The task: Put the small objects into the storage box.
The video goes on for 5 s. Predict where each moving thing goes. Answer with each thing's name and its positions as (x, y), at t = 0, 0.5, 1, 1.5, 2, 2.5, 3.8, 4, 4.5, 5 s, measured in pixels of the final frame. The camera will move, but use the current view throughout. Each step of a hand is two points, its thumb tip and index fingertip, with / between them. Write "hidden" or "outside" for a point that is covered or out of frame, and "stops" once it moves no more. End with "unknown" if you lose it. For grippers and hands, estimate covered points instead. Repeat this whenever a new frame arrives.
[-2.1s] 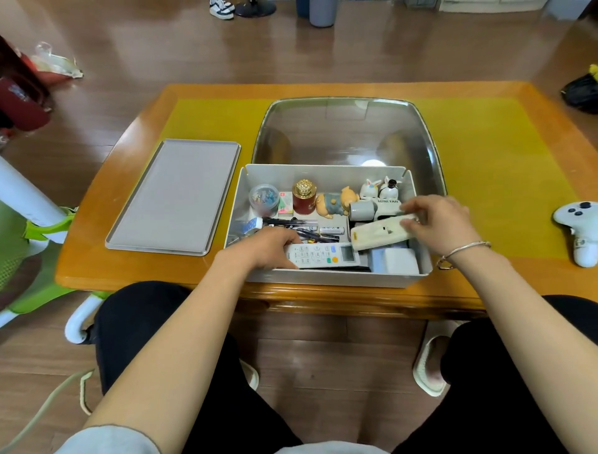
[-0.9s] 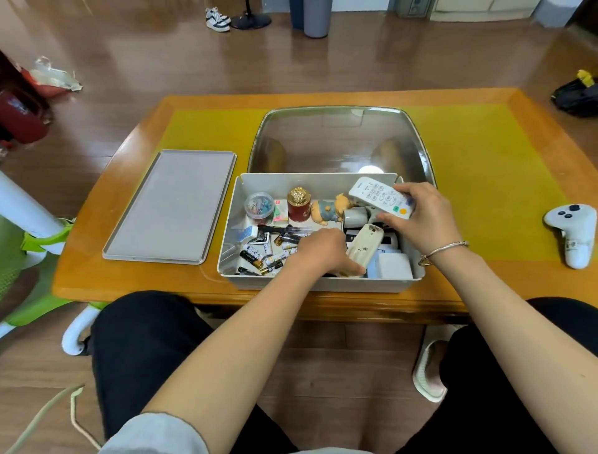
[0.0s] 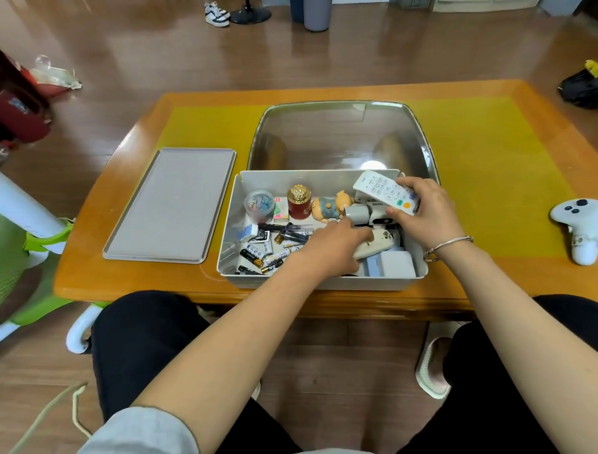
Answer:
grey storage box: (321, 229) (321, 229) (321, 229) (321, 229) (325, 228) (351, 225) stops
white remote control: (388, 192) (390, 194) (380, 208) (387, 208) (379, 204) stops
cream plastic battery charger: (373, 242) (385, 239) (365, 239) (357, 230) stops
small white and blue stapler: (248, 231) (248, 231) (248, 231) (248, 231) (248, 231) (277, 237) (374, 182) (375, 182) (369, 182) (369, 182)
left hand: (353, 259)/(369, 234) (363, 242)/(386, 231) (355, 241)/(356, 227) (334, 227)/(336, 213) (231, 220)/(225, 222) (257, 227)/(253, 230) (265, 227)/(249, 184) stops
right hand: (386, 210)/(396, 182) (386, 209)/(395, 183) (380, 226)/(406, 203) (375, 209)/(402, 185) (317, 270)/(322, 265) (278, 247)/(273, 223) (385, 199)/(383, 179) (388, 197)/(389, 180) (357, 206)/(356, 197) (341, 258)/(339, 261)

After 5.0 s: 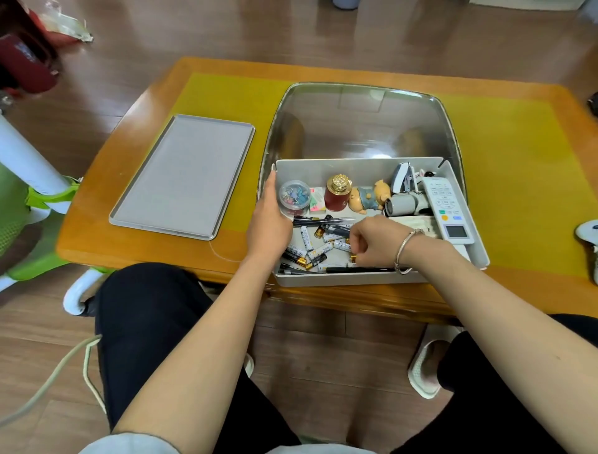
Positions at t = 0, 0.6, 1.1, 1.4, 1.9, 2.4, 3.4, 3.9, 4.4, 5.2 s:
black marker pens: (357, 270) (349, 232) (314, 263) (372, 203) (449, 181) (459, 202) stops
red and pink pens: hidden hidden hidden hidden hidden hidden (331, 271) (329, 265) (350, 208) (409, 201)
left hand: (283, 212)/(270, 168) (280, 213)/(270, 168) (279, 213)/(271, 169) (276, 209)/(269, 178) (275, 208)/(271, 183) stops
right hand: (358, 252)/(356, 254) (359, 244)/(358, 238) (324, 266)/(329, 260) (360, 214)/(371, 218) (426, 203)/(457, 182) (362, 231)/(360, 228) (346, 267)/(352, 260) (341, 263)/(346, 259) (348, 218)/(360, 225) (406, 181)/(411, 171)

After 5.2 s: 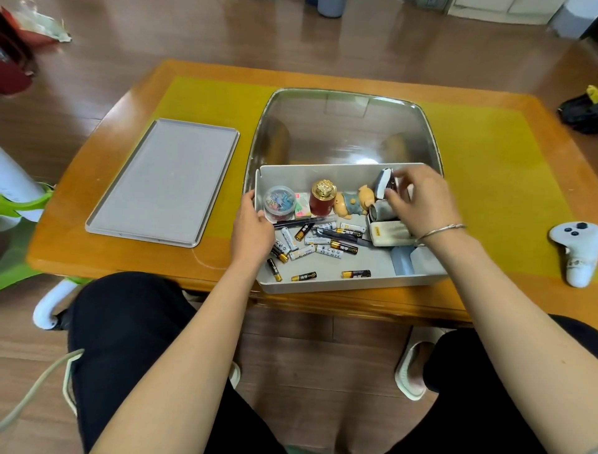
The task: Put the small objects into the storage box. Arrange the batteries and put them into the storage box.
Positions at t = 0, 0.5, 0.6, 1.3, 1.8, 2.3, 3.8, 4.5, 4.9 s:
red and pink pens: (392, 205) (427, 200) stops
black and grey gel pens: (302, 222) (302, 222) (302, 222) (306, 196) (363, 174) (353, 188) (368, 194) stops
left hand: (259, 213)/(253, 189) (261, 216)/(252, 191) (263, 216)/(252, 191) (264, 217)/(256, 192) (265, 217)/(256, 192) (263, 217)/(255, 192) (279, 220)/(264, 197) stops
right hand: (389, 186)/(393, 177) (347, 238)/(344, 235) (335, 238)/(337, 232) (309, 205)/(318, 205) (362, 186)/(369, 179) (355, 200)/(365, 182) (329, 248)/(327, 235) (336, 256)/(331, 253) (293, 289)/(287, 271)

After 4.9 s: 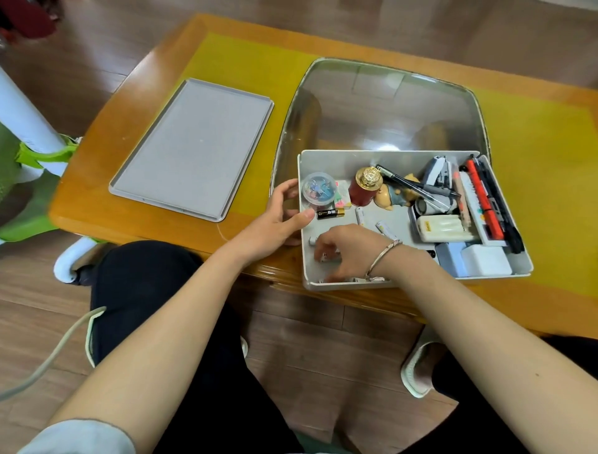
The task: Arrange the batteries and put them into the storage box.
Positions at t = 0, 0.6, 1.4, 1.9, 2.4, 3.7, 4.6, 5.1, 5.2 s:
white battery: hidden (344, 235) (309, 268) stops
white battery: hidden (329, 224) (347, 237) (331, 268) (320, 272) (329, 267) (315, 268) stops
right hand: (320, 278)/(315, 258) (343, 242)/(349, 236) (341, 232)/(356, 231) (325, 259)/(326, 252) (310, 263)/(318, 254) (314, 262)/(323, 251) (316, 269)/(307, 250) (325, 246)/(325, 230) (334, 224)/(333, 209)

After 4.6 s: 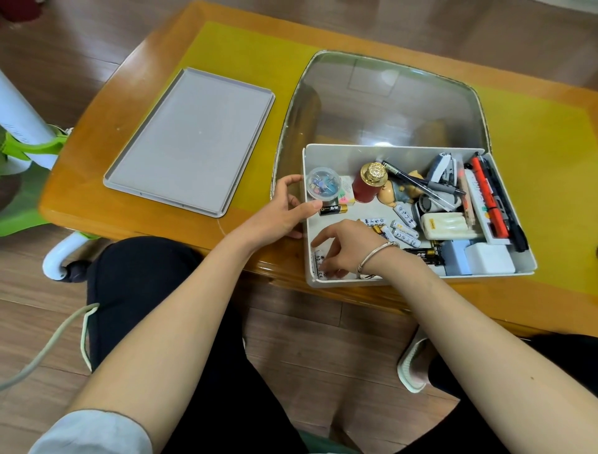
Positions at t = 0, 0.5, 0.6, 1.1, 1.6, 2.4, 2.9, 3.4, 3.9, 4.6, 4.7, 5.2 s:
black and gold battery: (334, 210) (334, 210) (332, 209) (334, 235) (311, 234) stops
white battery: hidden (372, 277) (372, 277) (372, 277) (372, 277) (370, 276) (368, 275) (333, 264) stops
white battery: (374, 222) (374, 222) (374, 222) (374, 222) (374, 222) (374, 222) (374, 222) (374, 222) (374, 222) (368, 222) (367, 223) (352, 250)
right hand: (320, 266)/(310, 247) (329, 243)/(328, 226) (338, 221)/(336, 205) (327, 229)/(324, 213) (315, 233)/(311, 222) (331, 269)/(323, 253) (365, 273)/(367, 271) (326, 269)/(336, 253) (333, 268)/(330, 251) (366, 223)/(363, 216) (366, 221)/(361, 215) (344, 247)/(347, 239)

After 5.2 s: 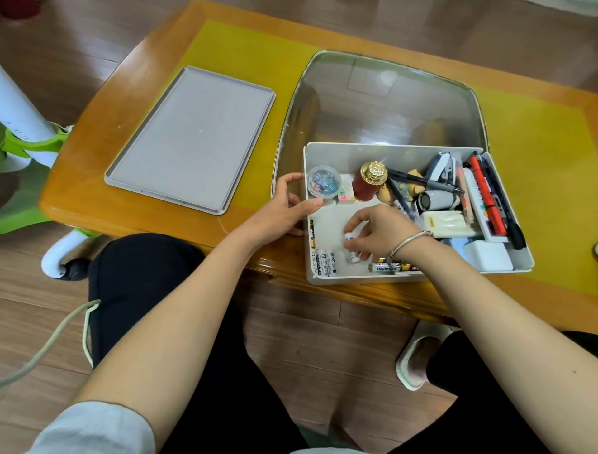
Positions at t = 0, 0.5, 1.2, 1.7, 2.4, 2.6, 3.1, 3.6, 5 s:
white battery: (352, 247) (339, 262) stops
white battery: (383, 268) (383, 268) (375, 268) (361, 257) (348, 261) stops
black and gold battery: hidden hidden hidden hidden hidden hidden (374, 228) (333, 225) (319, 234)
right hand: (344, 245)/(347, 237) (347, 263)/(338, 250) (369, 269)/(375, 262) (347, 247)/(354, 244) (350, 263)/(344, 246) (358, 253)/(357, 240) (370, 232)/(381, 223) (326, 220)/(333, 211) (389, 223)/(388, 217)

